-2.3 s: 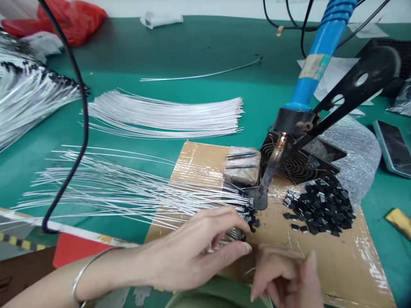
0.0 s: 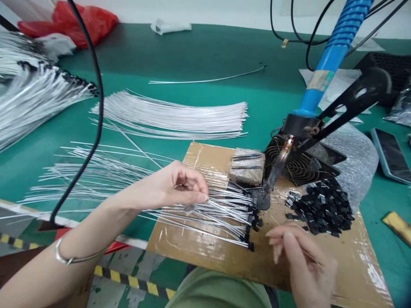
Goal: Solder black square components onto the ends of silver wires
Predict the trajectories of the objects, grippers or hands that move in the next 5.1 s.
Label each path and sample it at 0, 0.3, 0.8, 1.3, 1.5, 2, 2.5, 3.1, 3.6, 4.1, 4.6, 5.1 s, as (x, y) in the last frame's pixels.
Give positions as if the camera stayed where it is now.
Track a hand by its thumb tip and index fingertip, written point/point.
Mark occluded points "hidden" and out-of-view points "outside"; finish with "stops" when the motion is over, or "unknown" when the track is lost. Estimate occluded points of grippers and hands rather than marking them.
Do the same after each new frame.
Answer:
thin silver wire: (159, 166) (167, 180) (169, 182) (171, 184) (173, 182) (174, 182) (174, 183) (176, 179) (175, 182) stops
short strand of solder wire: (302, 252) (286, 249) (287, 248) (297, 241) (298, 235) (288, 239) (289, 239) (291, 237) (288, 238) (291, 236) stops
left hand: (209, 200)/(202, 206) (220, 207)/(214, 211) (227, 215)/(220, 221) (257, 213)/(244, 222) (254, 211)/(242, 220) (254, 213)/(246, 225) (252, 213)/(247, 227) (252, 208)/(244, 219) (254, 212)/(248, 226) (254, 213)/(246, 226) (253, 212)/(248, 225) (249, 213)/(247, 229)
right hand: (282, 228)/(270, 236) (254, 224)/(253, 241) (254, 222)/(254, 241) (278, 220)/(273, 238) (287, 216)/(277, 222) (261, 216)/(253, 216) (262, 217)/(253, 218) (272, 212)/(264, 207) (261, 216)/(254, 216) (261, 218)/(256, 221) (262, 217)/(255, 219) (261, 215)/(257, 223)

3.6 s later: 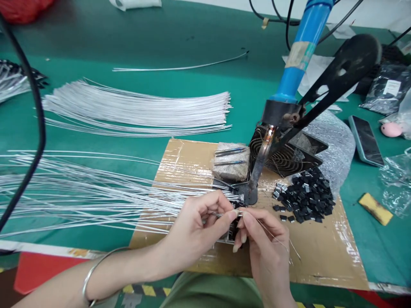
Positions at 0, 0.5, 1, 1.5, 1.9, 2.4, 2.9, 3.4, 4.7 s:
right hand: (246, 214)/(239, 215) (246, 216)/(242, 220) (248, 215)/(241, 217) (247, 213)/(243, 221) (248, 214)/(240, 218) (248, 212)/(241, 220) (250, 213)/(243, 223) (251, 214)/(243, 213) (245, 216)/(239, 213)

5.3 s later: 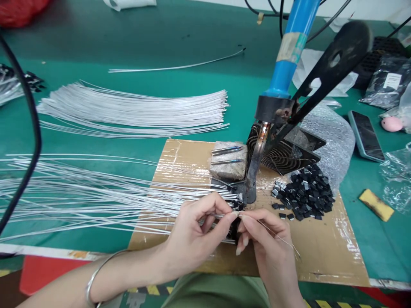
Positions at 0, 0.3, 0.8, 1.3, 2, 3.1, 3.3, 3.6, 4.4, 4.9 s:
black square component: hidden hidden hidden hidden hidden (283, 215) (283, 215) (284, 217) (255, 212) (246, 215)
short strand of solder wire: (275, 234) (277, 235) (277, 235) (279, 233) (274, 237) (299, 245) (323, 252) (315, 253) (292, 238) (285, 237)
left hand: (232, 212)/(229, 225) (231, 212)/(229, 225) (230, 213)/(229, 225) (234, 216)/(229, 230) (233, 212)/(231, 224) (234, 209)/(231, 216) (236, 210)/(234, 215) (236, 210)/(235, 218) (237, 211)/(235, 219) (240, 212)/(236, 223)
right hand: (246, 217)/(241, 219) (245, 218)/(240, 222) (246, 218)/(241, 221) (246, 219)/(244, 228) (247, 217)/(241, 221) (318, 225)/(268, 221) (291, 218)/(290, 213) (286, 217)/(287, 218) (257, 209)/(255, 214) (248, 209)/(244, 214)

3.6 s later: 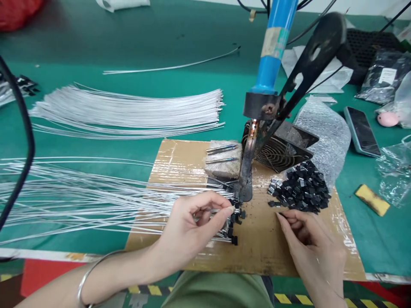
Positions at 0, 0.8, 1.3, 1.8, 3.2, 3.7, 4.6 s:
thin silver wire: (137, 189) (138, 189) (139, 189) (141, 187) (145, 176) stops
black square component: (280, 214) (248, 210) (239, 213) (238, 210) (237, 189) stops
short strand of solder wire: (311, 249) (285, 235) (279, 234) (274, 228) (271, 233) stops
left hand: (230, 208)/(230, 216) (232, 209)/(229, 218) (234, 210)/(230, 221) (239, 208)/(234, 215) (237, 188)/(234, 197) stops
right hand: (282, 214)/(284, 215) (251, 207)/(250, 212) (242, 207)/(239, 212) (274, 210)/(251, 196) (254, 203)/(255, 217) (253, 203)/(254, 216) (251, 205)/(254, 217)

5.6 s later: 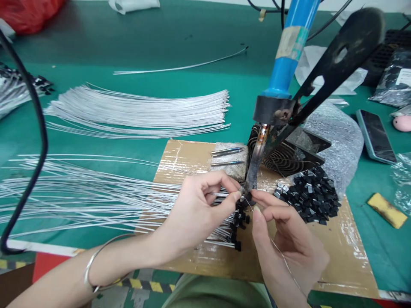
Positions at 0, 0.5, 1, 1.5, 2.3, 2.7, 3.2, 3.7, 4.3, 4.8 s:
right hand: (256, 213)/(256, 223) (256, 212)/(256, 222) (256, 212)/(256, 222) (255, 211)/(255, 222) (252, 212)/(254, 219) (252, 211)/(255, 214) (251, 210)/(253, 215) (252, 210)/(253, 214) (251, 210)/(253, 214) (254, 209)/(252, 219)

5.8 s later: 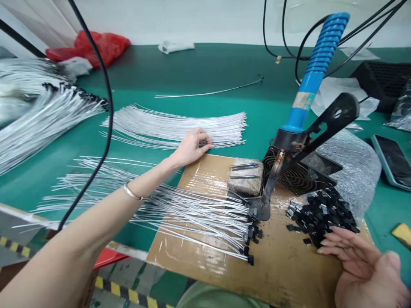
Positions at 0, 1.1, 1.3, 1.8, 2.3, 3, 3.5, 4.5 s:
thin silver wire: hidden (159, 167) (153, 178) (176, 194) stops
short strand of solder wire: (353, 254) (330, 274) (311, 281) (279, 274) (292, 274) (302, 270) (295, 263) (298, 260)
left hand: (212, 145)/(210, 148) (201, 180)/(196, 184) (188, 193)/(182, 200) (218, 230)/(209, 234) (250, 230)/(244, 246) (256, 228)/(246, 236) (255, 225)/(248, 239) (252, 227)/(246, 240)
right hand: (378, 246)/(336, 235) (324, 247)/(303, 251) (284, 240)/(274, 255) (250, 245)/(250, 261) (261, 239)/(258, 254) (282, 232)/(264, 234) (262, 233)/(255, 232) (264, 234)/(256, 235)

